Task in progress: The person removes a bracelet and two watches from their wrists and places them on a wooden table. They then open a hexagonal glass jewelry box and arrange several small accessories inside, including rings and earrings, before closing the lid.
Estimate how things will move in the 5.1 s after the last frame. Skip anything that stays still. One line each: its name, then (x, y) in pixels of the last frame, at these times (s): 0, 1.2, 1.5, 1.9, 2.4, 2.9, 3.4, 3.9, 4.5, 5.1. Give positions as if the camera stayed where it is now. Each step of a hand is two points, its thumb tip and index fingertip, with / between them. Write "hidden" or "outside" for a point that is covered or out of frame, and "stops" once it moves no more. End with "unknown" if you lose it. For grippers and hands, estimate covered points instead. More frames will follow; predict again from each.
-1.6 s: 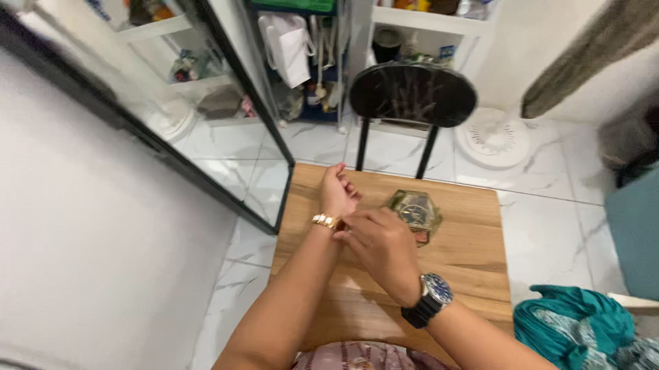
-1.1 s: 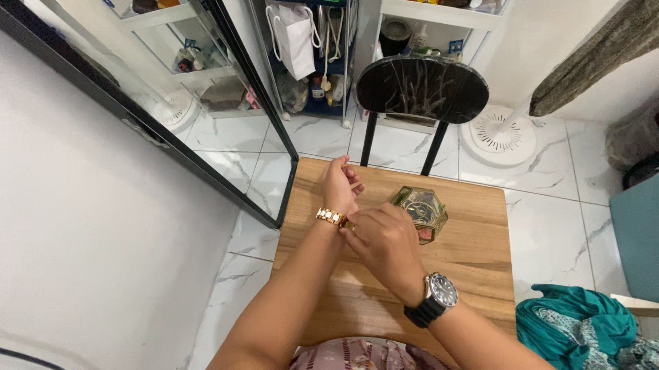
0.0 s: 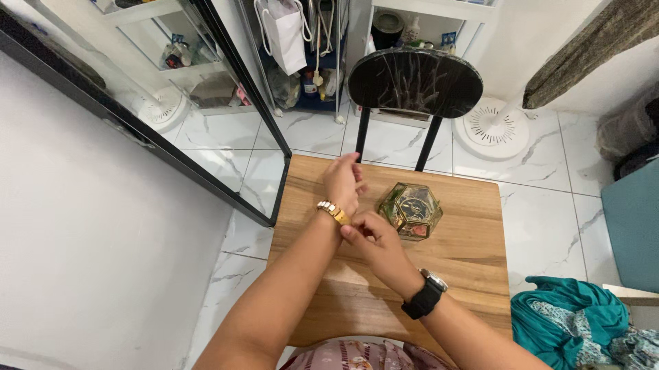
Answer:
gold link-band watch with white dial: (336, 213) (376, 184) (365, 195) (382, 197) (373, 207) (368, 206) (383, 205) stops
black strap watch with dark dial: (429, 289) (429, 289) (429, 289) (429, 289) (429, 289) (429, 289) (429, 289) (429, 289) (479, 195) (464, 203)
left hand: (354, 158)/(358, 158) (342, 187)/(372, 189) (343, 184)/(360, 186) (357, 183)/(368, 177) (364, 194)/(370, 185) (360, 197)/(365, 189) (350, 191)/(353, 187) (430, 209)/(430, 199) (450, 211)/(436, 194) (424, 229)/(412, 229)
right hand: (344, 231)/(347, 232) (374, 225)/(371, 219) (373, 243)/(369, 234) (368, 239)/(364, 235) (364, 232)/(358, 234) (362, 238)/(364, 233) (370, 240)/(368, 237) (395, 135)/(390, 135) (379, 135)/(375, 134) (359, 148)/(358, 146)

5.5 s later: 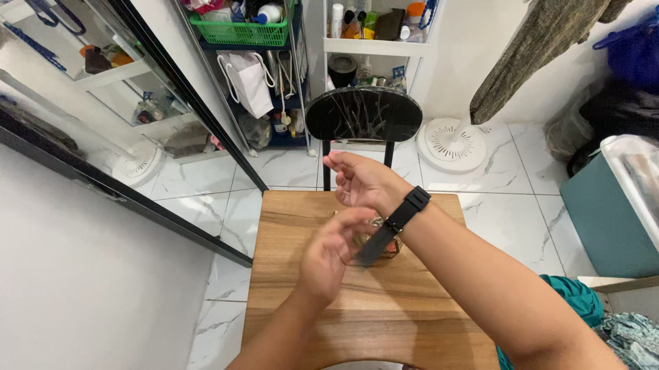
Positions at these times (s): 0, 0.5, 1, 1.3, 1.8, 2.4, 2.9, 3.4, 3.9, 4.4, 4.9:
black strap watch with dark dial: (404, 214) (404, 208) (402, 222) (403, 230) (397, 228) (392, 225) (390, 219) (396, 209) (393, 229) (352, 219) (344, 221)
left hand: (343, 230)/(365, 221) (400, 245)/(382, 220) (384, 248)/(378, 244) (383, 253)/(392, 264) (368, 250)/(374, 244) (365, 246)/(371, 247) (369, 219)/(387, 233) (379, 243)/(376, 236) (376, 270)/(380, 271) (336, 257)/(347, 237) (335, 267)/(339, 283)
right hand: (332, 154)/(331, 160) (350, 134)/(349, 134) (352, 146)/(352, 145) (341, 153)/(344, 150) (337, 149)/(335, 148) (332, 153)/(332, 155) (332, 153)/(332, 150) (320, 159)/(322, 159) (332, 186)/(326, 184) (382, 210)/(350, 201) (364, 182)/(343, 187)

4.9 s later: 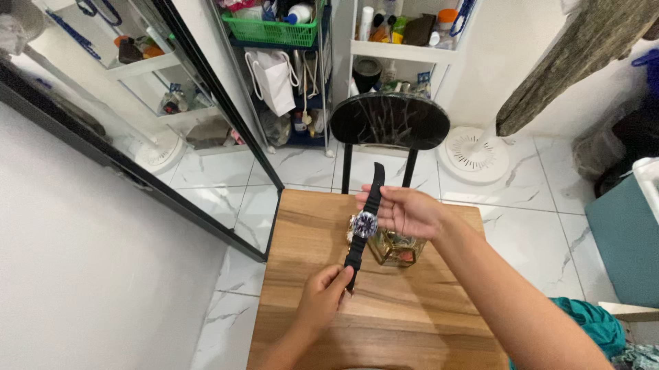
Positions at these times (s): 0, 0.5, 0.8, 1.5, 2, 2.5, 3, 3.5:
black strap watch with dark dial: (364, 224) (357, 206) (353, 214) (340, 218) (336, 233) (334, 234) (336, 233) (337, 209)
left hand: (350, 270)/(353, 286) (323, 239)/(328, 245) (307, 205)/(307, 211) (329, 174)/(327, 169) (333, 192)/(333, 189) (345, 198)/(344, 193) (333, 212)/(339, 196) (366, 266)/(363, 219)
right hand: (384, 186)/(363, 189) (385, 175)/(371, 177) (395, 212)/(381, 215) (369, 259)/(353, 256) (345, 291)/(348, 290) (340, 315)/(331, 308) (352, 329)/(355, 317) (405, 282)/(407, 229)

